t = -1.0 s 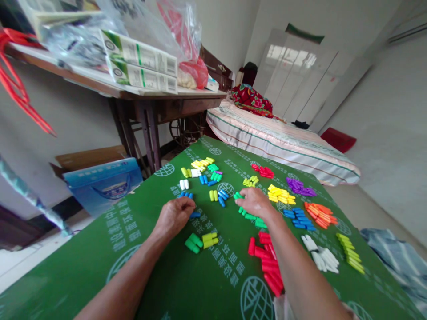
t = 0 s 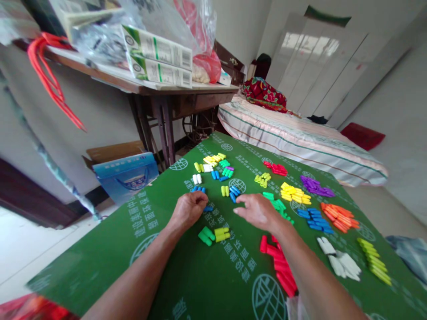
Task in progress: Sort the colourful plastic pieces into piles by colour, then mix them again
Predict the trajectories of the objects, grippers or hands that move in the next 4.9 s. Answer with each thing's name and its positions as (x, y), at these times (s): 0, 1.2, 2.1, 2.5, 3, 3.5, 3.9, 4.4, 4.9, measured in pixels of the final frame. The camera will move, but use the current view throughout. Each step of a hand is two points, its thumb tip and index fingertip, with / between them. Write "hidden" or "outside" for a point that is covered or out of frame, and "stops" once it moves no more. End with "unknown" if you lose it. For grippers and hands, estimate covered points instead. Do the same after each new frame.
bunch of green plastic pieces: (207, 236) (280, 199) hidden hidden hidden hidden hidden hidden hidden
pair of blue plastic pieces: (208, 209) (208, 209) (208, 209) (208, 209) (208, 209) (215, 221) (215, 222) (214, 218) (210, 217)
left hand: (206, 202)/(207, 205) (207, 201)/(207, 204) (205, 202)/(207, 205) (205, 203)/(207, 207) (208, 206)/(209, 209) (214, 207)/(213, 210) (215, 209)/(216, 211) (216, 206)/(215, 205) (217, 190)/(218, 195)
right hand: (237, 210)/(236, 204) (279, 201)/(284, 206) (240, 226)/(240, 223) (220, 240)/(224, 237) (220, 242)/(222, 230) (221, 241)/(222, 234) (220, 240)/(222, 235) (221, 239)/(221, 234) (219, 240)/(219, 231)

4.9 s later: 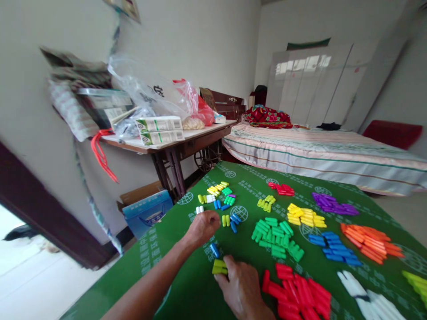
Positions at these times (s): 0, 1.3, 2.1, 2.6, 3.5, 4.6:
bunch of green plastic pieces: (230, 201) (274, 221) hidden hidden hidden hidden
bunch of green plastic pieces: (227, 191) (227, 191) hidden hidden (274, 216) hidden
left hand: (216, 222)/(219, 226) (269, 236)/(276, 228) (234, 196)/(235, 196) (233, 191)/(230, 187) (268, 244)/(271, 239) (242, 227)/(244, 226)

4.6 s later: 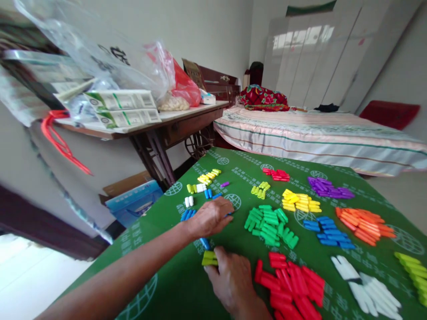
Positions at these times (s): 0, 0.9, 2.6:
bunch of lime plastic pieces: (209, 259) (212, 260) (256, 181)
left hand: (233, 220)/(235, 218) (206, 263)/(212, 264) (257, 182)/(254, 179)

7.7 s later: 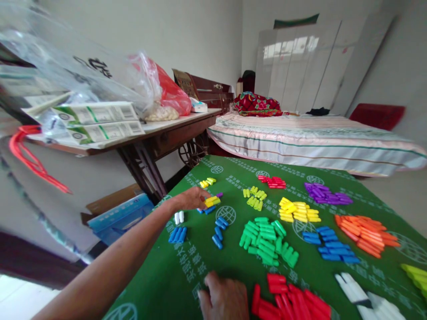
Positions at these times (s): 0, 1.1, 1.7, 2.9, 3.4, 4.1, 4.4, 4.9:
bunch of yellow plastic pieces: (212, 202) (201, 272) (196, 235) (279, 188) (299, 191) (296, 193) (296, 193) hidden
bunch of lime plastic pieces: hidden (218, 266) (219, 265) (211, 261) (211, 260) (212, 257) (219, 256) (216, 264)
yellow plastic piece: hidden hidden (201, 229) hidden (210, 217) stops
left hand: (204, 209)/(211, 207) (203, 292)/(204, 284) (195, 243)/(195, 237) (279, 196)/(276, 189) (297, 194)/(293, 191) (270, 194)/(266, 196) (223, 213)/(220, 211) (211, 274)/(212, 273)

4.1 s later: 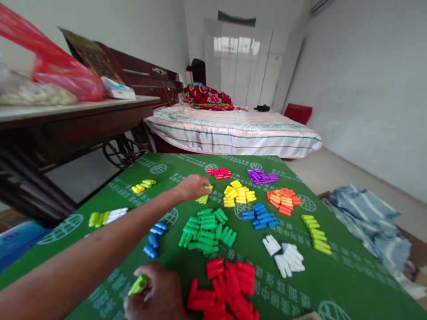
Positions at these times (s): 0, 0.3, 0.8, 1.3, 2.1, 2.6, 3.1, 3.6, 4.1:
bunch of lime plastic pieces: (138, 285) (144, 281) (130, 297) (144, 316) (178, 306) (233, 302) (243, 319) outside (302, 255)
left hand: (210, 192)/(206, 194) (149, 227)/(149, 225) (118, 314)/(128, 308) outside/(136, 317) (142, 309)/(142, 309) (136, 307)/(136, 313) (140, 307)/(139, 312) (141, 286)/(138, 292) (147, 284)/(145, 288)
right hand: (127, 303)/(130, 277) (131, 295)/(136, 272) outside/(123, 291) (148, 319)/(143, 304) (177, 316)/(176, 292) (233, 311)/(234, 287) outside/(247, 303) outside/(250, 308) (299, 259)/(299, 245)

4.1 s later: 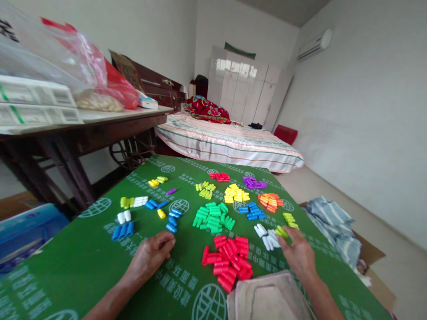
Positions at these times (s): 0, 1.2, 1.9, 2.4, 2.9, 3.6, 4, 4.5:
bunch of lime plastic pieces: (211, 188) (211, 188) (208, 191) (207, 189) (221, 187) (277, 214) (280, 218) hidden
right hand: (279, 235)/(280, 228) (210, 192)/(208, 191) (207, 193)/(208, 190) (207, 194)/(208, 190) (225, 193)/(219, 185) (279, 218)/(280, 215) (278, 208)/(281, 211) (232, 196)/(233, 195)

